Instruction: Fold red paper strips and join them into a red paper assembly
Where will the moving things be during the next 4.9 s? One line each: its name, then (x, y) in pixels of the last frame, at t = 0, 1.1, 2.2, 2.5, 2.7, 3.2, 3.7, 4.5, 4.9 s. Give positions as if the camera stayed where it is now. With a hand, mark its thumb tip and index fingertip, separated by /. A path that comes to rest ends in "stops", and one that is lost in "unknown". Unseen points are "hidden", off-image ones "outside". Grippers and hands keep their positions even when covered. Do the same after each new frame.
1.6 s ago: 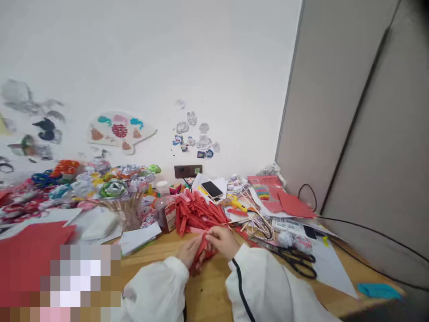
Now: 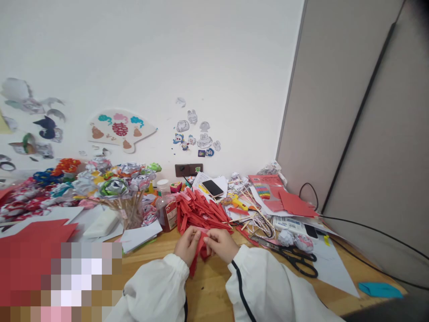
folded red paper piece: (197, 255) (197, 258) (208, 240) (209, 238) (207, 237) (207, 236) (209, 235) (204, 231) (202, 233)
left hand: (202, 232)/(201, 238) (205, 233)/(206, 244) (209, 238)/(205, 245) (208, 236)/(205, 244) (205, 232)/(212, 240) (206, 235)/(209, 241) (208, 236)/(210, 242) (208, 238)/(207, 232) (205, 232)/(202, 226)
right hand: (205, 238)/(207, 247) (206, 238)/(208, 244) (217, 224)/(218, 232) (220, 221)/(222, 229) (218, 222)/(220, 230) (217, 223)/(218, 231) (215, 225)/(217, 229) (211, 228)/(211, 225) (206, 247)/(200, 244)

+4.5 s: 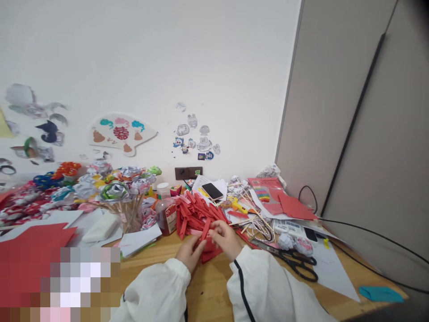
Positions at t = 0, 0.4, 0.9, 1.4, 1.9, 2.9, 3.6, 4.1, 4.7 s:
folded red paper piece: (204, 235) (201, 237) (200, 241) (199, 239) (203, 236) (199, 233) (205, 245) (213, 257) (210, 255)
left hand: (208, 242)/(207, 236) (205, 236)/(202, 230) (203, 235)/(203, 238) (201, 237)/(201, 237) (206, 248)/(205, 237) (207, 248)/(201, 234) (202, 240)/(203, 241) (212, 252)/(208, 255) (205, 239)/(203, 246)
right hand: (211, 232)/(211, 229) (205, 251)/(200, 248) (204, 255)/(200, 255) (205, 252)/(204, 250) (206, 249)/(206, 248) (206, 241)/(208, 241) (213, 234)/(212, 234) (213, 236)/(213, 236) (211, 237)/(208, 237)

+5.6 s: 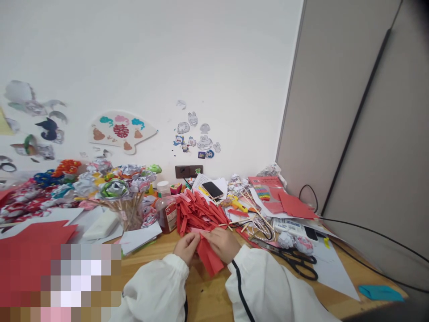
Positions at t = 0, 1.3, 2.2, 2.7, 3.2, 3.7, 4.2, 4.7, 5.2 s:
folded red paper piece: (209, 255) (210, 256) (213, 255) (214, 258) (215, 261) (214, 265) (212, 265) (211, 263) (205, 237)
left hand: (202, 234)/(200, 242) (203, 235)/(202, 240) (202, 232)/(203, 239) (206, 239)/(204, 243) (208, 244)/(205, 246) (207, 243)/(203, 252) (207, 240)/(201, 249) (207, 242)/(202, 248) (193, 227)/(189, 235)
right hand: (210, 241)/(199, 233) (210, 240)/(201, 235) (209, 237)/(209, 239) (209, 239)/(208, 240) (208, 241)/(208, 242) (208, 243)/(207, 245) (208, 239)/(209, 246) (208, 243)/(207, 249) (212, 233)/(210, 230)

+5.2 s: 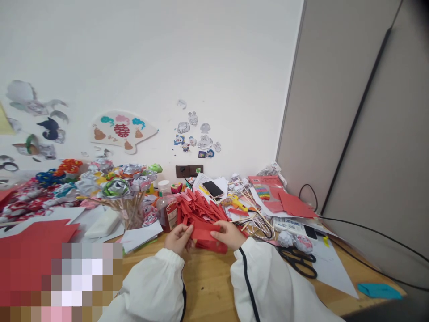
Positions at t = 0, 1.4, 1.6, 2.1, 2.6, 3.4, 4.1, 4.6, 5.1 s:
folded red paper piece: (205, 235) (203, 243) (205, 243) (204, 244) (203, 247) (202, 253) (200, 254) (207, 258) (209, 262)
left hand: (194, 226)/(189, 234) (205, 239)/(207, 240) (204, 239)/(207, 236) (207, 239)/(208, 241) (207, 241)/(209, 241) (209, 241)/(208, 246) (207, 237)/(206, 239) (206, 234)/(205, 244) (207, 235)/(208, 246)
right hand: (212, 232)/(210, 229) (210, 232)/(209, 237) (212, 229)/(210, 237) (209, 237)/(213, 242) (211, 235)/(211, 242) (210, 240)/(213, 242) (208, 237)/(210, 245) (212, 240)/(215, 245) (211, 241)/(213, 246)

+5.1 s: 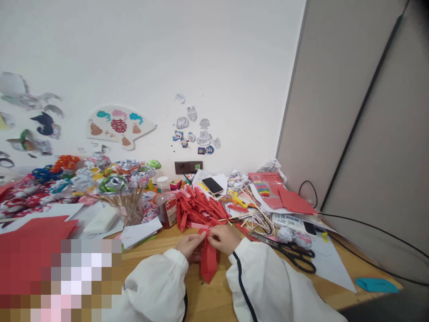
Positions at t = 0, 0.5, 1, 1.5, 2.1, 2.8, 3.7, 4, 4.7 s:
left hand: (206, 231)/(207, 242) (211, 238)/(212, 232) (204, 231)/(205, 234) (205, 233)/(204, 229) (204, 238)/(208, 227) (209, 238)/(206, 238) (209, 238)/(205, 244) stops
right hand: (210, 238)/(212, 242) (208, 236)/(211, 242) (208, 237)/(209, 239) (208, 235)/(207, 235) (209, 232)/(211, 234) (209, 233)/(210, 236) (210, 237)/(208, 240) stops

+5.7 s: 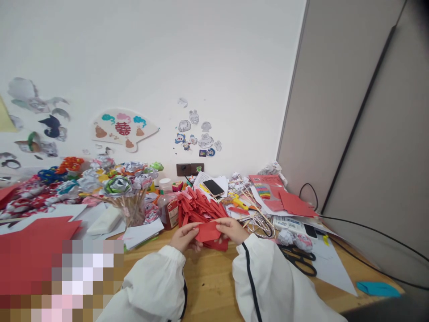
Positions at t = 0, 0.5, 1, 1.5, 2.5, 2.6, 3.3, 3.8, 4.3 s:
folded red paper piece: (208, 233) (208, 233) (208, 238) (210, 241) (212, 244) (211, 246) (213, 246) (208, 235) (210, 233)
left hand: (201, 229)/(203, 224) (200, 230)/(204, 225) (205, 232)/(205, 231) (208, 237)/(206, 238) (212, 246)/(206, 249) (214, 250)/(208, 252) (213, 242)/(208, 244) (201, 226)/(198, 229) (200, 228)/(200, 225)
right hand: (216, 227)/(210, 223) (217, 226)/(211, 224) (215, 231)/(208, 226) (211, 239)/(209, 239) (217, 224)/(215, 229) (215, 227)/(213, 230) (213, 228)/(208, 228) (214, 234)/(213, 232) (218, 224)/(215, 221)

